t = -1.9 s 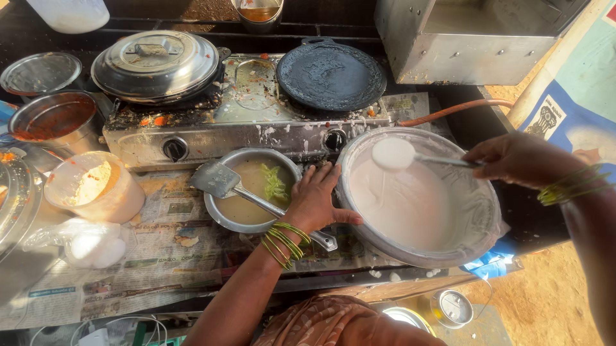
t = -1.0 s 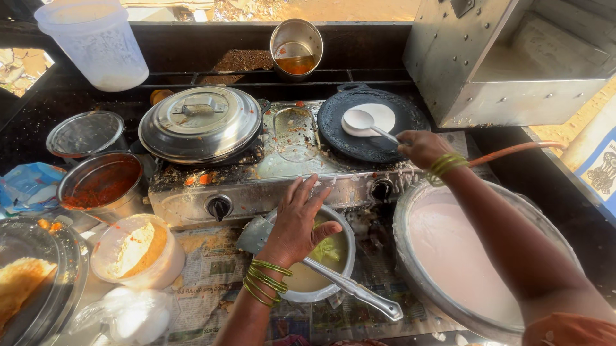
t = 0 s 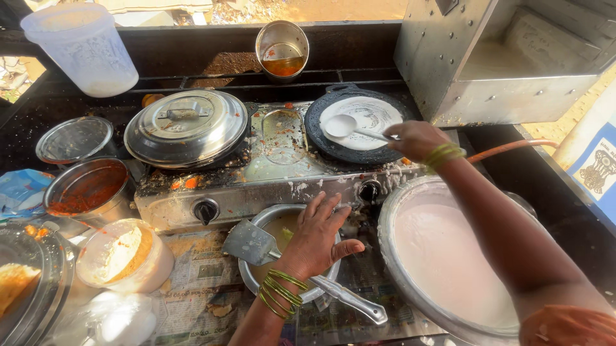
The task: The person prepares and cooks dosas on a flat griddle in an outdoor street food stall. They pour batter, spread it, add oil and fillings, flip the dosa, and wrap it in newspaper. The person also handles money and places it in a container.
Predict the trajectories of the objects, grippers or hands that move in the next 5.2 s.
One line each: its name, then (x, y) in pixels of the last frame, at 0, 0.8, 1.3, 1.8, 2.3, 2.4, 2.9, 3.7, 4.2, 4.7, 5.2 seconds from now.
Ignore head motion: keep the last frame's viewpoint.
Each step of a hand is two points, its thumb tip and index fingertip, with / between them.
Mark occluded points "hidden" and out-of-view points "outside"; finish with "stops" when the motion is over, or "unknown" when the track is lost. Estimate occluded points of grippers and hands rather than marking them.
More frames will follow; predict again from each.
steel batter ladle: (358, 131) (507, 285) stops
steel spatula: (300, 270) (306, 294) (217, 201) (166, 210) (180, 212) (179, 210) (168, 205) (182, 208) (385, 120) (384, 72) (391, 66)
left hand: (360, 251)/(345, 209) (272, 305)/(260, 301) (128, 339)/(110, 333) (150, 311)/(121, 288) (158, 304)/(128, 284) (157, 302)/(129, 285) (155, 306)/(123, 287) (156, 302)/(127, 289) (152, 287)/(118, 261) (207, 160)/(192, 136) (186, 114)/(187, 116)
right hand: (390, 146)/(387, 137) outside/(369, 340) (253, 244)/(233, 221) (166, 207)/(152, 204) (201, 249)/(197, 230) (199, 247)/(193, 227) (176, 214)/(165, 206) (205, 251)/(200, 236) (434, 157)/(413, 138) (417, 122)/(408, 87) (292, 83)/(294, 81)

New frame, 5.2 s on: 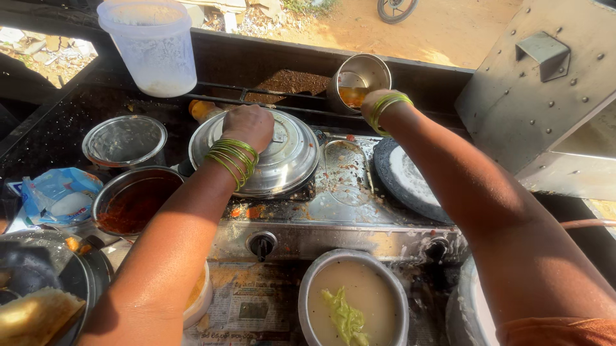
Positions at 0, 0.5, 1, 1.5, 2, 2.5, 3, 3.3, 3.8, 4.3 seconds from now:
steel spatula: (511, 121) (522, 116) outside (548, 181) (588, 157) (323, 193) (357, 197) (314, 191) (343, 180) (312, 214)
domed steel pan lid with handle: (254, 148) (247, 104) (340, 99) (447, 102) (479, 186) (462, 215) stops
left hand: (261, 125)/(259, 127) (244, 92)/(242, 75) (328, 74)/(323, 51) (441, 80)/(435, 61) (473, 172)/(471, 167) (298, 314)/(285, 284) (232, 290)/(200, 261) (240, 281)/(185, 256) (237, 285)/(193, 254) (248, 273)/(203, 236)
right hand: (377, 112)/(377, 110) (560, 120)/(536, 114) outside outside/(608, 210) outside (364, 231)/(349, 210) (413, 225)/(391, 209) (361, 218)/(338, 197) (384, 216)/(372, 191) (341, 266)/(331, 236)

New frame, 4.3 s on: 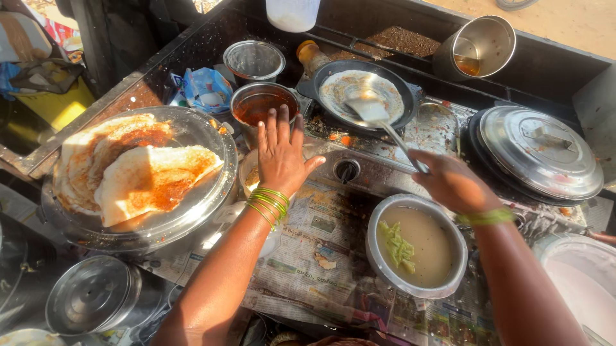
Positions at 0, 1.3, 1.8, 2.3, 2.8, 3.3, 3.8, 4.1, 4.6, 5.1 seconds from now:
steel spatula: (390, 131) hidden (407, 229) (407, 229) (407, 229) (407, 229) (407, 229) (407, 229) (404, 208) (295, 101)
left hand: (324, 160)/(297, 116) (273, 162)/(245, 114) (283, 162)/(255, 121) (303, 154)/(273, 133) (305, 155)/(274, 137) (302, 153)/(275, 139) (366, 243)/(349, 203) (388, 267)/(372, 225) (334, 197)/(311, 161) (288, 198)/(260, 164)
right hand: (409, 176)/(405, 151) (274, 174)/(272, 164) (308, 105)/(309, 99) (397, 35)/(409, 43) (384, 43)/(391, 34) (417, 121)/(410, 108) (400, 235)/(399, 235) (415, 235)/(405, 228) (435, 259)/(435, 229) (338, 95)/(324, 93)

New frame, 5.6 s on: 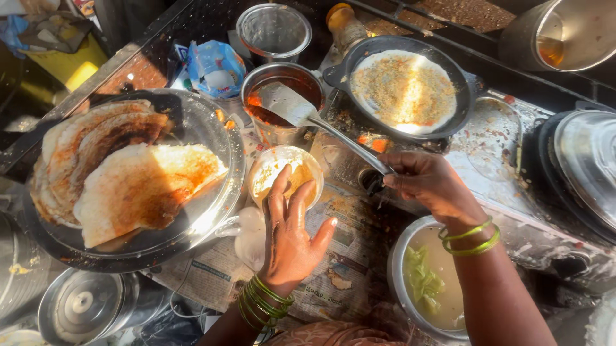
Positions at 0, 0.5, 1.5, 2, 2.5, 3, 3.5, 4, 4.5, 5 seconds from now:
steel spatula: (329, 129) (528, 99) outside outside (470, 141) outside outside outside outside outside
domed steel pan lid with handle: (591, 163) (591, 163) (591, 151) outside (406, 77) (429, 76) stops
left hand: (330, 222)/(308, 181) (375, 245)/(371, 208) (469, 295)/(476, 243) (480, 324)/(476, 248) (467, 312)/(471, 248) (471, 311)/(483, 248) (477, 306)/(484, 241) (481, 242)/(471, 190) (498, 236)/(465, 176) (490, 237)/(460, 176)
right hand: (391, 178)/(385, 157) (565, 176)/(568, 156) outside outside (470, 198)/(480, 173) outside outside outside outside outside

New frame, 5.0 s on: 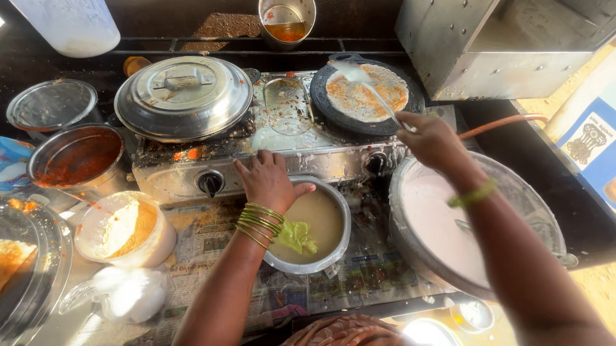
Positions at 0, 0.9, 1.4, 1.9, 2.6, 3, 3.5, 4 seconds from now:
steel spatula: (373, 92) (255, 181) (109, 176) (153, 186) (403, 103) (397, 85) (404, 51) (433, 81)
left hand: (314, 186)/(271, 153) (214, 251)/(173, 232) (149, 294)/(108, 274) (147, 296)/(112, 277) (296, 214)/(277, 192) (340, 182)/(328, 151) (367, 172)/(362, 146) (351, 173)/(347, 148)
right hand: (398, 139)/(400, 119) (324, 239)/(313, 197) (158, 150)/(139, 150) (233, 216)/(222, 200) (447, 132)/(440, 115) (449, 108)/(441, 96) (449, 62)/(438, 49) (464, 122)/(457, 108)

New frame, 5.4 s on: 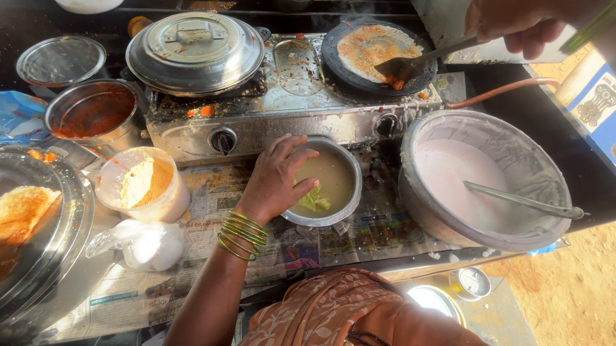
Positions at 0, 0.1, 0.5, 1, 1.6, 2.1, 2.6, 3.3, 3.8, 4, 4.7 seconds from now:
steel spatula: (435, 54) (439, 54) (404, 99) (332, 184) hidden hidden hidden hidden (260, 179) (260, 179) hidden
folded dosa with red chutney: (23, 223) (23, 223) (23, 223) (23, 223) (3, 238) hidden hidden outside outside outside outside
left hand: (316, 185)/(313, 155) (309, 193)/(306, 163) (271, 225)/(265, 197) (278, 230)/(242, 185) outside outside outside outside outside outside outside
right hand: (512, 49)/(507, 48) (505, 46)/(499, 46) (431, 138)/(428, 122) (390, 222)/(385, 199) (55, 232)/(59, 191) outside outside outside (41, 222)/(53, 191) (61, 214)/(80, 189) outside

